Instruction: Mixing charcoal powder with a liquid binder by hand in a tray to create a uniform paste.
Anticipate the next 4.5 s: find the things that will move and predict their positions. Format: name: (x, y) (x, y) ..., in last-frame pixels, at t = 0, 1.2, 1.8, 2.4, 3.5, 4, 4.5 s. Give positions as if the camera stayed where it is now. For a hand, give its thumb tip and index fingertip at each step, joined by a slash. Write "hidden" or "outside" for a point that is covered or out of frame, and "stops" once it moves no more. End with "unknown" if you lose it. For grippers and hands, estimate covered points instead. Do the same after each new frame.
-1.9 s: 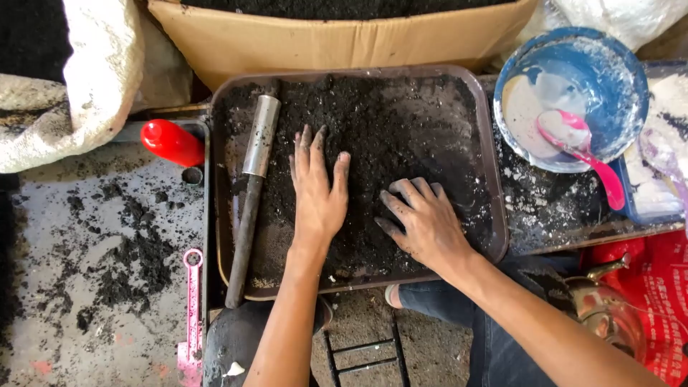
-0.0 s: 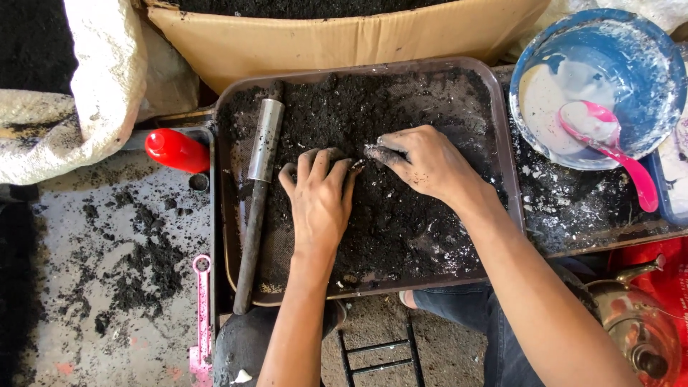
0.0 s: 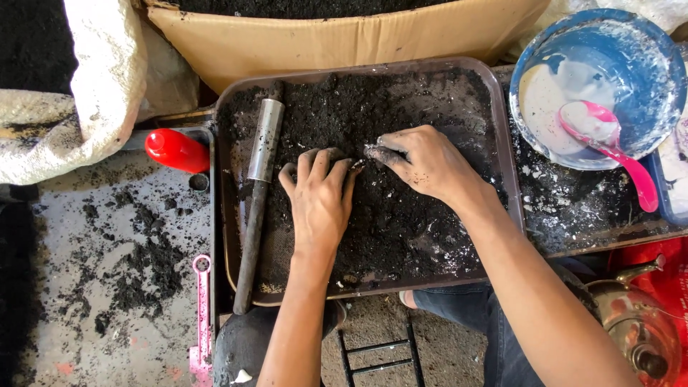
heap of black charcoal powder: (371, 183) (366, 182) (358, 181) (351, 185) (346, 182) (348, 181) (367, 176)
left hand: (354, 172)/(350, 168) (346, 162)/(330, 174) (331, 155)/(332, 179) (331, 155)/(317, 139) (308, 184)/(296, 166) (305, 192)/(293, 173) (323, 173)/(318, 165)
right hand: (385, 155)/(381, 141) (378, 146)/(379, 149) (359, 161)/(358, 151) (354, 253)/(363, 155) (352, 245)/(359, 174) (370, 193)/(374, 152) (399, 157)/(403, 126)

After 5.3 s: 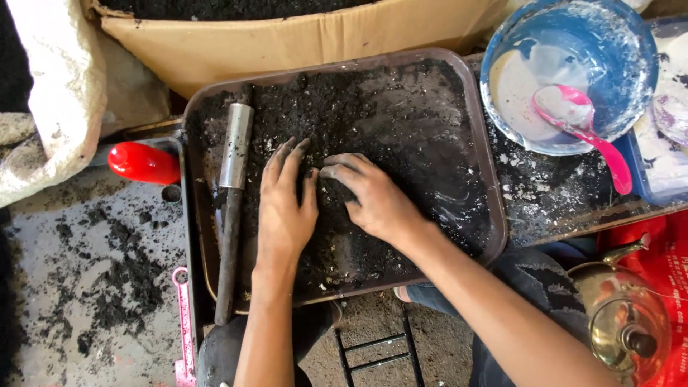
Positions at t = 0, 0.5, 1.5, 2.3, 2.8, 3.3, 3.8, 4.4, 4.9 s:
heap of black charcoal powder: (333, 183) (328, 180) (322, 205) (322, 205) (320, 209) (334, 204) (337, 199) (337, 190) (333, 186)
left hand: (314, 176)/(308, 145) (311, 168)/(277, 137) (287, 172)/(279, 159) (293, 173)/(282, 160) (289, 169)/(279, 157) (310, 173)/(299, 156) (318, 184)/(292, 153) (312, 163)/(314, 156) (311, 165)/(299, 138)
right hand: (354, 197)/(328, 174) (319, 115)/(314, 92) (311, 164)/(306, 151) (315, 151)/(312, 138) (317, 149)/(306, 140) (364, 185)/(383, 194) (349, 230)/(343, 152) (345, 213)/(335, 159) (342, 188)/(335, 157)

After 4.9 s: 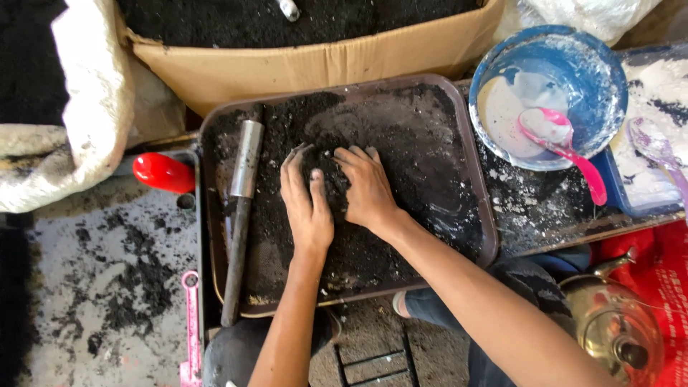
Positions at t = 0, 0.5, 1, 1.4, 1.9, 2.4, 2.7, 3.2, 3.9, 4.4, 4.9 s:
blue plastic bowl: (548, 97) (548, 97) (548, 97) (548, 97) (548, 97) (545, 102) (566, 89) (315, 134) (320, 105) (325, 112) (316, 105)
bright pink plastic spoon: (565, 152) (565, 152) (565, 152) (565, 152) (565, 152) (565, 152) (565, 152) (565, 152) (389, 113) (384, 72) (334, 89)
heap of black charcoal powder: (339, 193) (356, 208) (357, 204) (368, 212) (320, 263) stops
left hand: (319, 175)/(309, 152) (356, 186)/(338, 155) (340, 178)/(327, 159) (334, 187)/(302, 160) (342, 176)/(325, 147) (355, 187)/(348, 160) (365, 186)/(363, 163) (252, 158)/(251, 144) (236, 165)/(206, 110) (230, 173)/(209, 101) (212, 187)/(193, 114)
right hand: (346, 199)/(340, 170) (372, 217)/(358, 191) (359, 202)/(351, 183) (390, 193)/(390, 179) (556, 134)/(564, 136) (594, 147)/(609, 142) (618, 138)/(620, 118) (382, 189)/(391, 168) (418, 155)/(425, 138) (394, 106)/(403, 71) (344, 118)/(312, 86)

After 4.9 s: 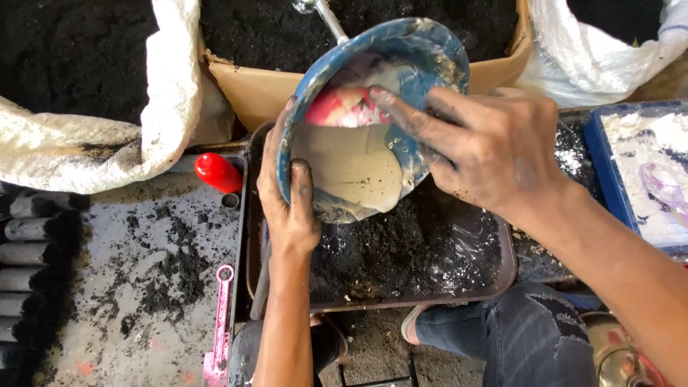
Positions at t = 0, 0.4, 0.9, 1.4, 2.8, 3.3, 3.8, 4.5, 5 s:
blue plastic bowl: (368, 120) (369, 123) (370, 122) (379, 123) (396, 128) (389, 126) (378, 117) (395, 122) (405, 125)
bright pink plastic spoon: (378, 110) (379, 107) (372, 127) (375, 137) (382, 166) (377, 156) (419, 109) hidden hidden
left hand: (300, 170)/(285, 114) (299, 173)/(285, 115) (298, 178)/(282, 124) (306, 183)/(291, 127) (345, 188)/(346, 139) (315, 189)/(303, 140) (314, 186)/(294, 134) (341, 191)/(345, 148) (345, 225)/(340, 150)
right hand: (400, 130)/(383, 100) (421, 127)/(370, 96) (411, 144)/(357, 118) (413, 152)/(377, 128) (421, 160)/(376, 158) (452, 161)/(381, 143) (458, 122)/(419, 91) (447, 172)/(425, 164) (462, 166)/(455, 152)

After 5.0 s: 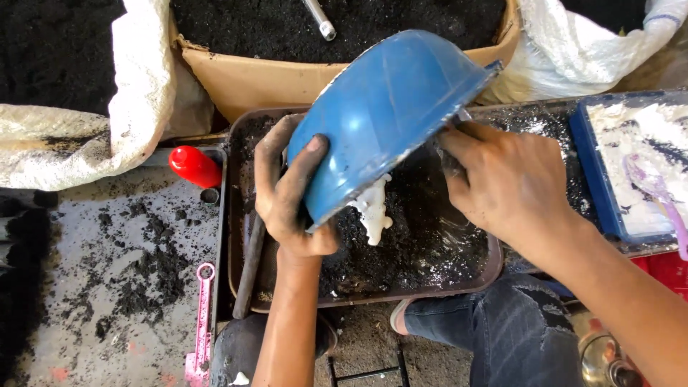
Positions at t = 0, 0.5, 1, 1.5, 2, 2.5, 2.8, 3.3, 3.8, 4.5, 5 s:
blue plastic bowl: (389, 116) (404, 122) (413, 123) (415, 125) (415, 128) (419, 143) (398, 126) (348, 102) (324, 102) (336, 103) (339, 103)
bright pink plastic spoon: hidden (459, 155) (458, 155) (456, 156) (439, 178) (423, 198) (414, 210) (448, 177) (474, 182) (488, 186) (498, 183)
left hand: (325, 227)/(318, 143) (347, 220)/(324, 149) (356, 222)/(331, 154) (354, 218)/(335, 152) (350, 228)/(328, 149) (355, 235)/(336, 157) (333, 217)/(300, 150) (291, 160)/(256, 133) (271, 166)/(230, 137) (282, 169)/(242, 140) (288, 170)/(243, 138)
right hand: (450, 159)/(443, 144) (448, 166)/(436, 147) (440, 166)/(427, 128) (437, 168)/(419, 139) (444, 167)/(421, 146) (453, 200)/(416, 192) (452, 225)/(420, 201) (477, 192)/(465, 184) (504, 204)/(498, 186) (527, 216)/(509, 191) (539, 197)/(512, 174)

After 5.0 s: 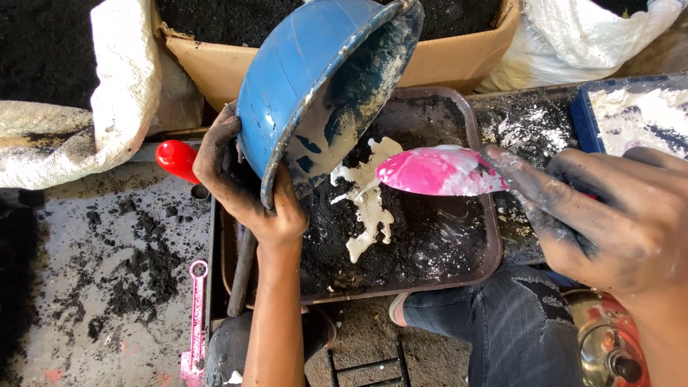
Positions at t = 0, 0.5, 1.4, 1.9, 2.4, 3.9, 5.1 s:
blue plastic bowl: (327, 94) (324, 92) (343, 95) (403, 123) (441, 107) (457, 105) (457, 115)
bright pink plastic spoon: (497, 175) (513, 172) (455, 171) stops
heap of black charcoal powder: (363, 221) (363, 221) (363, 221) (363, 221) (363, 221) (382, 213) (380, 217)
left hand: (274, 166)/(226, 133) (270, 162)/(222, 130) (270, 122)/(259, 102) (324, 127)/(313, 119) (373, 234)/(303, 223) (402, 189)/(352, 151) (372, 187)/(340, 154)
right hand: (539, 190)/(511, 167) (544, 195)/(528, 157) (533, 105)/(503, 124) (476, 155)/(475, 153) (475, 158)/(474, 161) (501, 155)/(504, 169) (507, 156)/(498, 167)

